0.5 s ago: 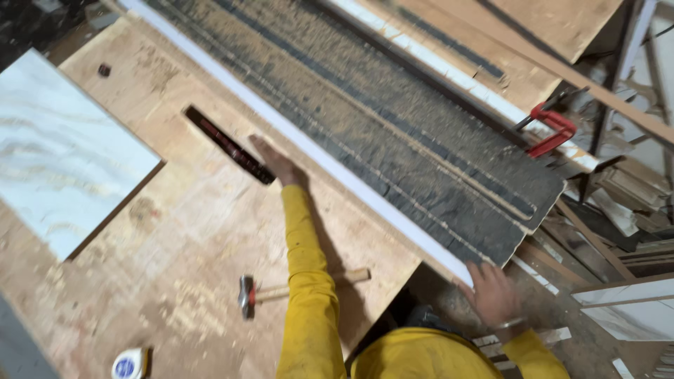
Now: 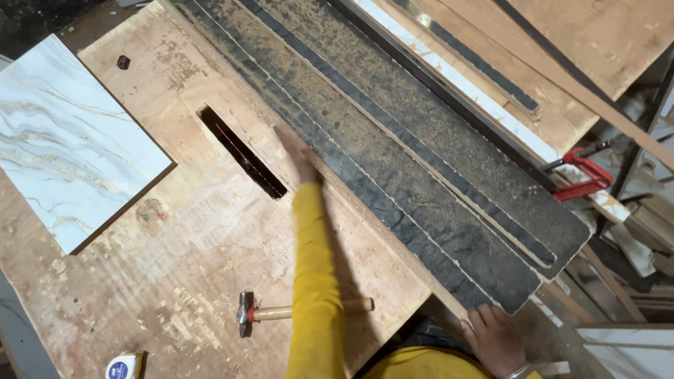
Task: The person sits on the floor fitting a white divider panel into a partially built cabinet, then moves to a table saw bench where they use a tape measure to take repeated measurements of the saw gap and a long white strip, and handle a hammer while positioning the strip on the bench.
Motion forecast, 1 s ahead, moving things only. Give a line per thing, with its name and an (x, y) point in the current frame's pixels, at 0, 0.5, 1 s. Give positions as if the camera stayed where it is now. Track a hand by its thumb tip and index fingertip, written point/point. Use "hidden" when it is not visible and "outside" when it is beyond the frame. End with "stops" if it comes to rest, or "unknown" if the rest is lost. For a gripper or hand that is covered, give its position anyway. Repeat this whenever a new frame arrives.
long white-faced wooden strip: (321, 163) (369, 206) (369, 206)
wooden-handled hammer: (295, 311) (295, 311) (276, 257)
left hand: (286, 133)/(263, 123) (329, 216)/(330, 206) (272, 325)/(252, 316)
right hand: (463, 323)/(471, 316) (408, 308)/(411, 276) (311, 253)/(323, 248)

